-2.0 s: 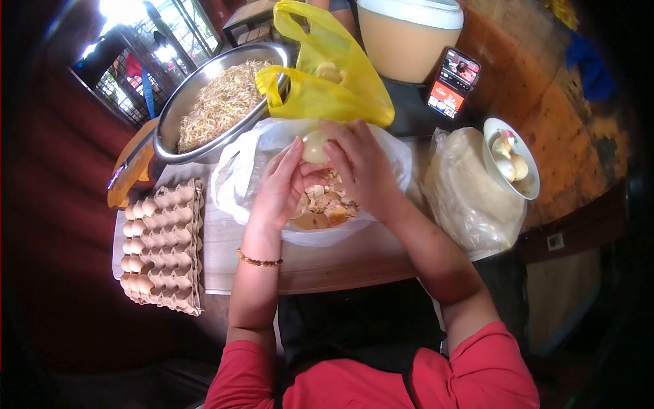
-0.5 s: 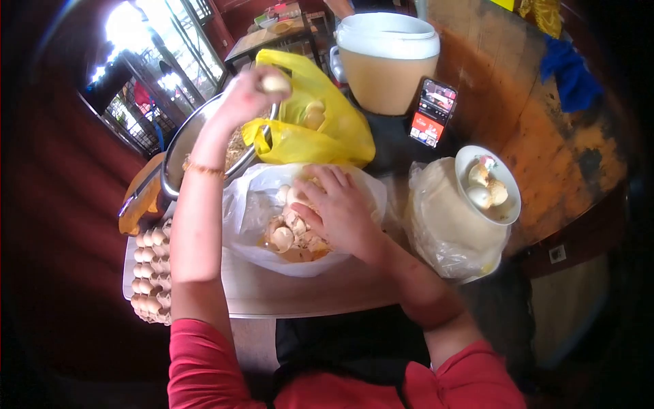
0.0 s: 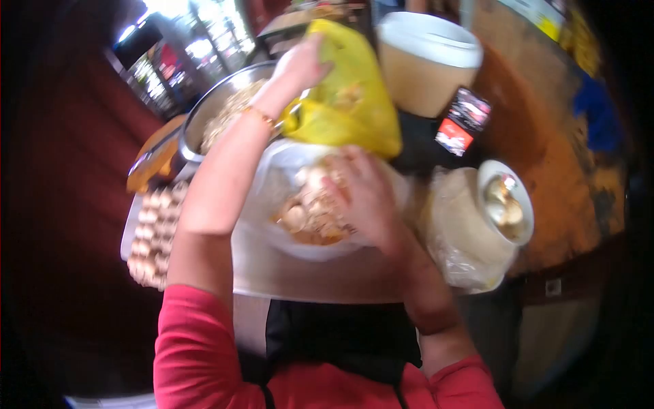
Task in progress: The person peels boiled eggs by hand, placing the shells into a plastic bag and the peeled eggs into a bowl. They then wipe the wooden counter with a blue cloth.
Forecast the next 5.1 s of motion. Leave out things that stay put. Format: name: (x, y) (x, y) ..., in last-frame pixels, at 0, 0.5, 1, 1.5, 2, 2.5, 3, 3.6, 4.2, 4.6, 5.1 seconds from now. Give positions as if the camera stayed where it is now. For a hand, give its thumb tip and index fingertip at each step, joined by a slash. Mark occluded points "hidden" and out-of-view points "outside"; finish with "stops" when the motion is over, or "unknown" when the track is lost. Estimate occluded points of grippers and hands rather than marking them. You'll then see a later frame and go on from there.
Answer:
boiled egg: (163, 197) (163, 197) (149, 186) (243, 217) (311, 186) (305, 187) (313, 193) (310, 183) (316, 183) (306, 181) (303, 184)
left hand: (329, 60)/(317, 33) (162, 189)/(157, 184) (163, 189)/(142, 183) (246, 223)/(242, 197) (301, 180)/(318, 174) (303, 183)/(316, 176) (305, 186)/(318, 181) (304, 179)/(315, 170) (310, 178)/(321, 170) (292, 174)/(310, 165) (298, 181)/(308, 166)
right hand: (327, 178)/(333, 158) (322, 178)/(324, 160) (327, 176)/(330, 160) (297, 214)/(292, 173) (311, 202)/(309, 158) (314, 194)/(309, 158) (329, 181)/(323, 170) (324, 183)/(325, 169) (337, 177)/(333, 170) (331, 174)/(332, 165) (321, 190)/(323, 182)

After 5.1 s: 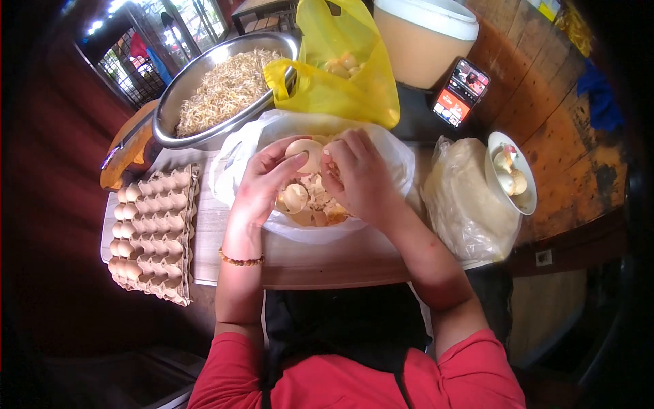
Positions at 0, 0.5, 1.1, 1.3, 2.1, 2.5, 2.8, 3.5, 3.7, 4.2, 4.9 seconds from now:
boiled egg: (306, 156) (301, 152) (322, 149) (325, 153) (328, 159) (332, 161) (319, 153) (322, 152) (310, 153) (323, 160) (315, 153)
left hand: (300, 153)/(308, 136) (292, 149)/(299, 132) (329, 170)/(312, 133) (336, 172)/(319, 135) (336, 177)/(322, 144) (339, 182)/(329, 145) (329, 173)/(315, 139) (322, 168)/(308, 128) (294, 156)/(302, 136) (323, 164)/(317, 146) (296, 149)/(309, 139)
right hand: (326, 163)/(330, 152) (326, 167)/(329, 156) (333, 145)/(336, 131) (336, 145)/(336, 132) (338, 148)/(340, 139) (355, 132)/(358, 127) (333, 147)/(333, 138) (357, 133)/(360, 129) (352, 135)/(355, 131) (340, 144)/(336, 138) (341, 139)/(339, 135)

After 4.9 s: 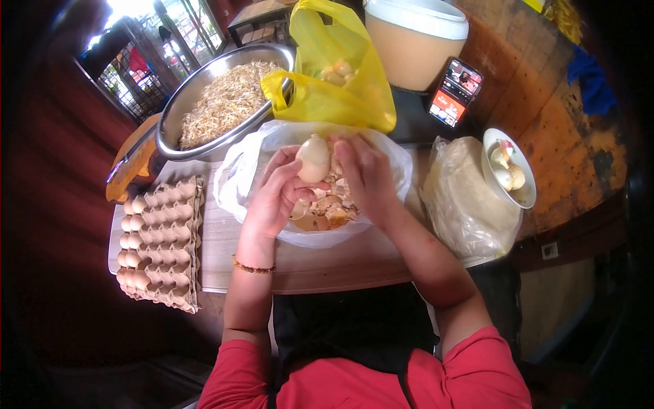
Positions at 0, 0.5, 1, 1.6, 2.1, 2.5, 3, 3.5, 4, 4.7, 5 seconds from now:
left hand: (295, 156)/(307, 147) (295, 164)/(308, 146) (311, 167)/(304, 141) (325, 173)/(303, 144) (298, 157)/(305, 137) (305, 163)/(301, 140) (302, 163)/(305, 144) (314, 166)/(309, 141) (300, 166)/(302, 141) (305, 155)/(311, 135) (298, 152)/(309, 137)
right hand: (338, 145)/(336, 141) (345, 140)/(344, 143) (332, 151)/(332, 144) (341, 148)/(345, 146) (344, 144)/(348, 141) (337, 148)/(340, 145) (329, 154)/(331, 141) (341, 146)/(341, 137) (348, 136)/(355, 136) (324, 159)/(331, 137) (322, 164)/(324, 132)

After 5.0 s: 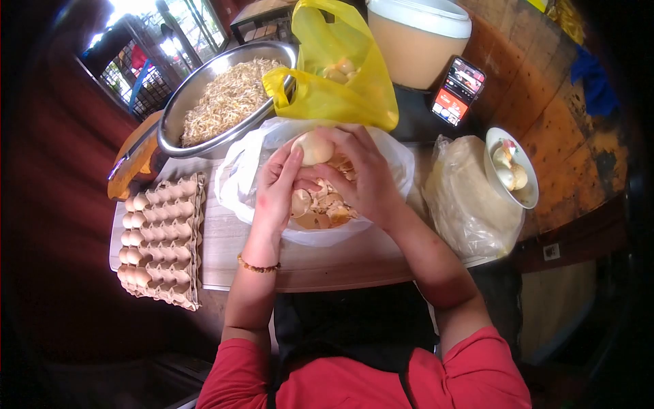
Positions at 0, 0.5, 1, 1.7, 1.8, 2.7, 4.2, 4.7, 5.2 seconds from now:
boiled egg: (314, 148) (317, 156) (320, 157) (278, 144) (259, 130) hidden hidden hidden hidden
brown-shelled boiled egg: (141, 276) (141, 276) (141, 276) (141, 276) (141, 276) (141, 276) (232, 244) (333, 155) (318, 163)
left hand: (299, 149)/(311, 135) (319, 160)/(315, 137) (317, 158)/(316, 140) (255, 142)/(281, 129) (230, 127)/(260, 110) (290, 62)/(286, 43) (249, 245)/(227, 223) (319, 141)/(337, 136) (313, 153)/(328, 153)
right hand: (323, 161)/(325, 130) (328, 154)/(329, 133) (338, 147)/(332, 136) (347, 136)/(341, 126) (330, 153)/(331, 133) (329, 155)/(330, 140) (327, 161)/(328, 143) (325, 175)/(325, 120) (322, 176)/(312, 133)

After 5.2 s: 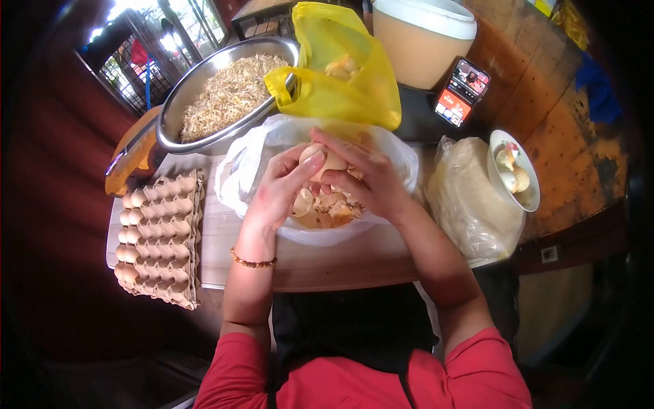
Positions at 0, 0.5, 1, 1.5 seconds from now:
right hand: (327, 176)/(318, 131) (326, 166)/(318, 129) (334, 154)/(330, 137) (333, 155)/(333, 147)

